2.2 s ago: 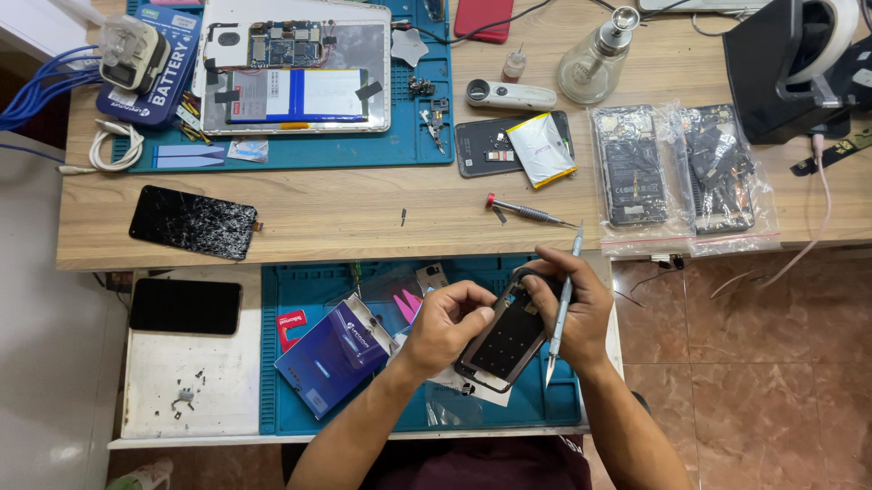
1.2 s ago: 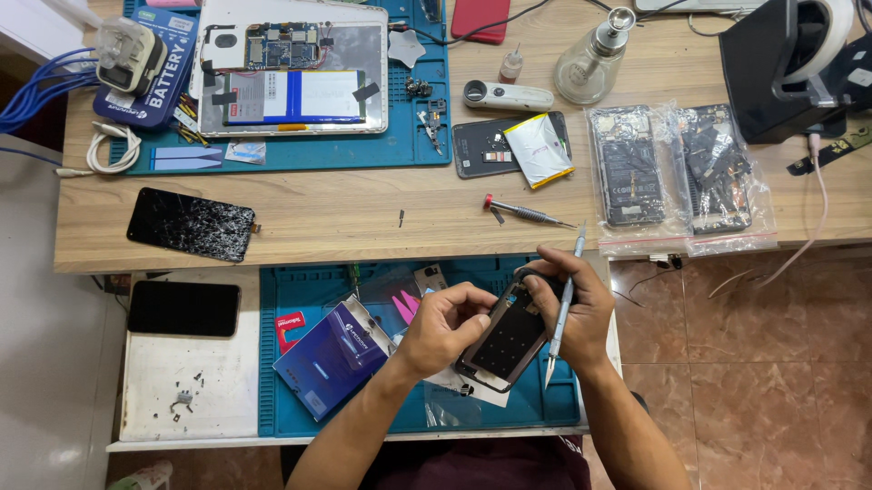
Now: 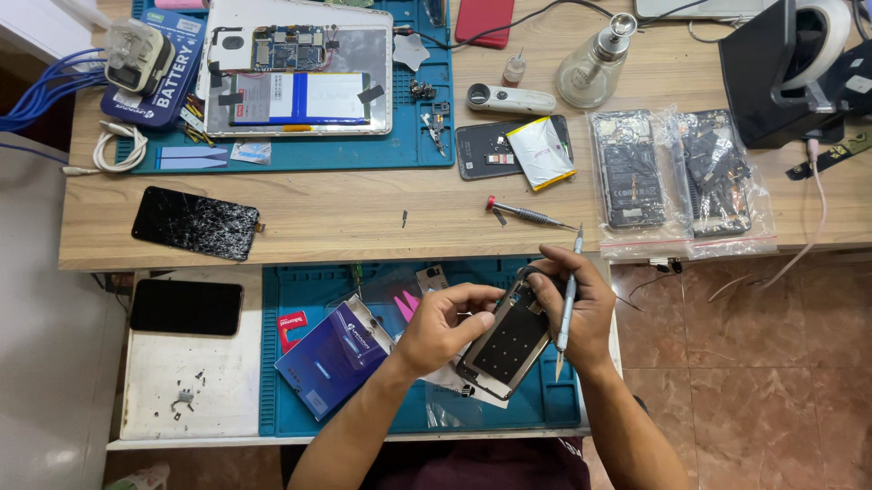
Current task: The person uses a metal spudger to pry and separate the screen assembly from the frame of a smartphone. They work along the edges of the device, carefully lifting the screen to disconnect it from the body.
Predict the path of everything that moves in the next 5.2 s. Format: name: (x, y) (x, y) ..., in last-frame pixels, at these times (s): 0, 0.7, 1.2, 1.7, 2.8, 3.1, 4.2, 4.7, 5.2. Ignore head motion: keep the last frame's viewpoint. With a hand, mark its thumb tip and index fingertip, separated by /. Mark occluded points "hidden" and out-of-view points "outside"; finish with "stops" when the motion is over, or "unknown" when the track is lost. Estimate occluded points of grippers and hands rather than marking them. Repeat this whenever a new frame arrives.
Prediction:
black smartphone frame: (508, 340) (506, 341) (500, 344) (501, 341) (496, 347) (496, 353) (505, 341) (485, 335) (494, 256)
silver metal spudger: (568, 304) (567, 304) (556, 311) (557, 311) (550, 312) (547, 312) (555, 287) (532, 293) (590, 278)
left hand: (492, 318)/(503, 298) (497, 312)/(504, 307) (493, 296)/(495, 313) (492, 310)/(498, 309) (491, 299)/(493, 316) (494, 293)/(490, 321) (479, 284)/(488, 259) (488, 266)/(479, 287) (489, 330)/(493, 293)
right hand: (535, 275)/(546, 245) (532, 276)/(544, 246) (521, 282)/(532, 255) (518, 284)/(529, 253) (515, 285)/(524, 255) (508, 287)/(517, 255) (518, 269)/(519, 241) (498, 274)/(503, 242) (568, 242)/(590, 214)

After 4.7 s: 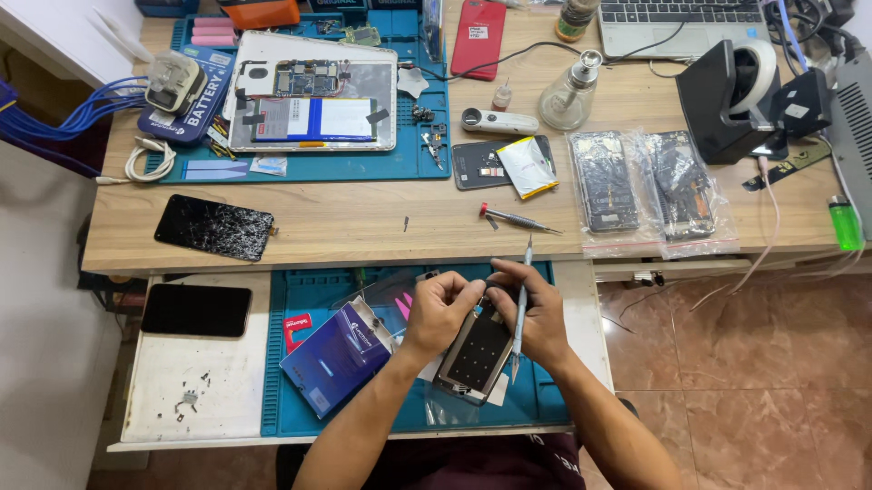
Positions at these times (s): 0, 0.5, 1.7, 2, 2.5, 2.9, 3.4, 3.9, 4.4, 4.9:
black smartphone frame: (480, 347) (486, 274) (444, 273) (441, 276) (447, 282) (450, 283) (455, 288) (447, 284) stops
silver metal spudger: (522, 308) (573, 292) (560, 332) (557, 336) (549, 341) (554, 340) (555, 344) stops
left hand: (482, 283)/(474, 303) (485, 344)/(488, 309) (461, 277)/(469, 252) (460, 279)/(466, 258) (473, 290)/(475, 266) (476, 290)/(479, 268) (480, 295)/(483, 270) (473, 289)/(476, 267) stops
right hand: (490, 291)/(494, 262) (552, 260)/(570, 235) (513, 309)/(516, 292) (509, 312)/(511, 299) (505, 314)/(506, 300) (511, 312)/(511, 303) (509, 312)/(510, 303) (515, 318)/(520, 314) stops

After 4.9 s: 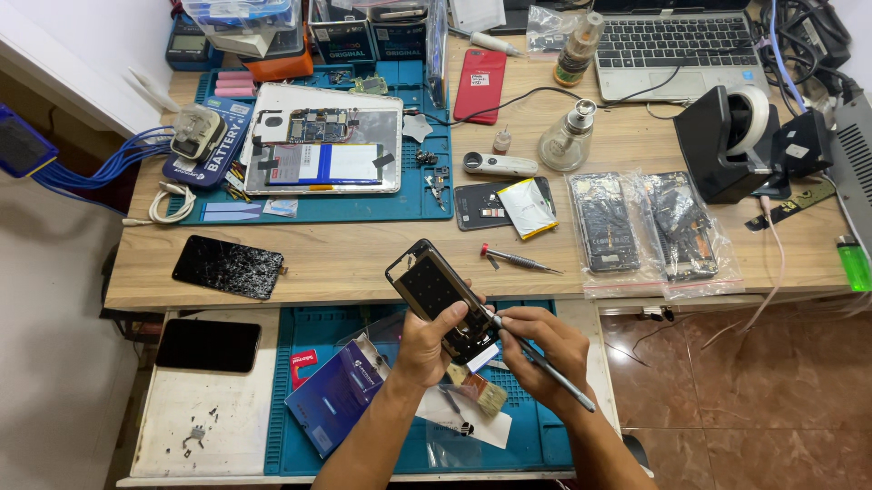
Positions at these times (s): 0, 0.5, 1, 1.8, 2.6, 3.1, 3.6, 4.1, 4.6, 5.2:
black smartphone frame: (441, 301) (454, 309) (455, 309) (463, 314) (468, 319) (465, 318) (458, 315) (451, 310) stops
silver metal spudger: (544, 362) (538, 356) (542, 359) (541, 359) (540, 357) (544, 360) (545, 366) (534, 364) (529, 368) (526, 366)
left hand: (464, 305)/(468, 285) (480, 319)/(480, 296) (479, 320)/(484, 296) (486, 328)/(490, 301) (492, 333)/(495, 304) (489, 331)/(493, 307) (483, 326)/(487, 295) (475, 320)/(480, 287) (474, 317)/(477, 286) (473, 317)/(473, 284)

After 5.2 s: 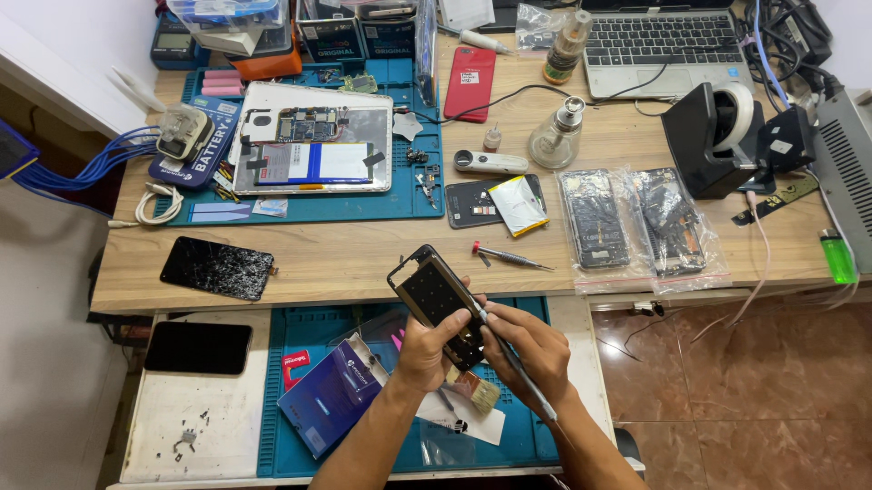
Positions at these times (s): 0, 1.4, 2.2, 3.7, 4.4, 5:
left hand: (465, 314)/(465, 281) (468, 317)/(470, 285) (474, 319)/(474, 286) (476, 321)/(474, 287) (483, 328)/(476, 288) (461, 311)/(461, 279)

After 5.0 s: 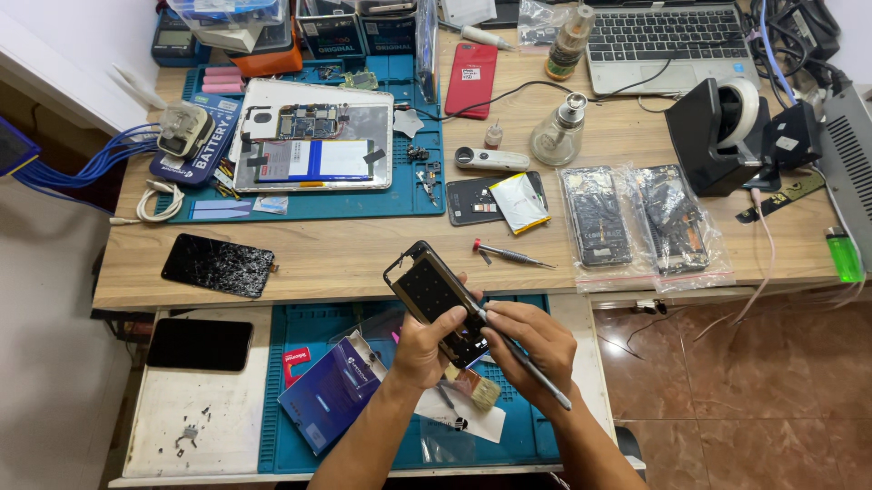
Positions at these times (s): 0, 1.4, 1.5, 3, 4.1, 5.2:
black smartphone frame: (437, 304) (452, 314) (448, 309) (439, 305) (445, 309) (452, 332)
silver metal spudger: (522, 355) (538, 348) (539, 350) (524, 356) (525, 347) (519, 339)
left hand: (461, 310)/(462, 277) (477, 322)/(480, 290) (466, 316)/(471, 284) (465, 316)/(462, 279) (473, 322)/(467, 283) (450, 299)/(438, 274)
right hand: (483, 331)/(486, 318) (497, 321)/(504, 302) (502, 325)/(505, 306) (486, 326)/(484, 316) (493, 324)/(492, 306) (485, 318)/(485, 307)

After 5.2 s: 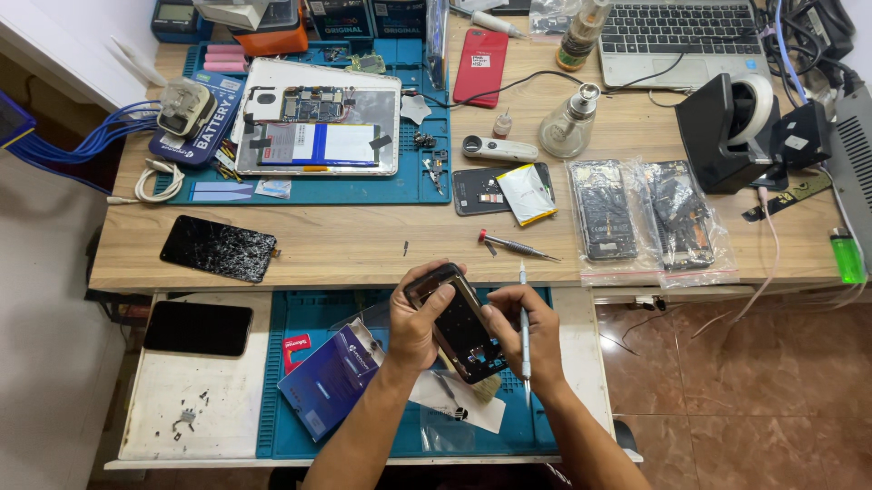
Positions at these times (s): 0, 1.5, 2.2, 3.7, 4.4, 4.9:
right hand: (491, 309)/(491, 298) (489, 304)/(489, 279) (490, 302)/(491, 275) (487, 307)/(486, 276) stops

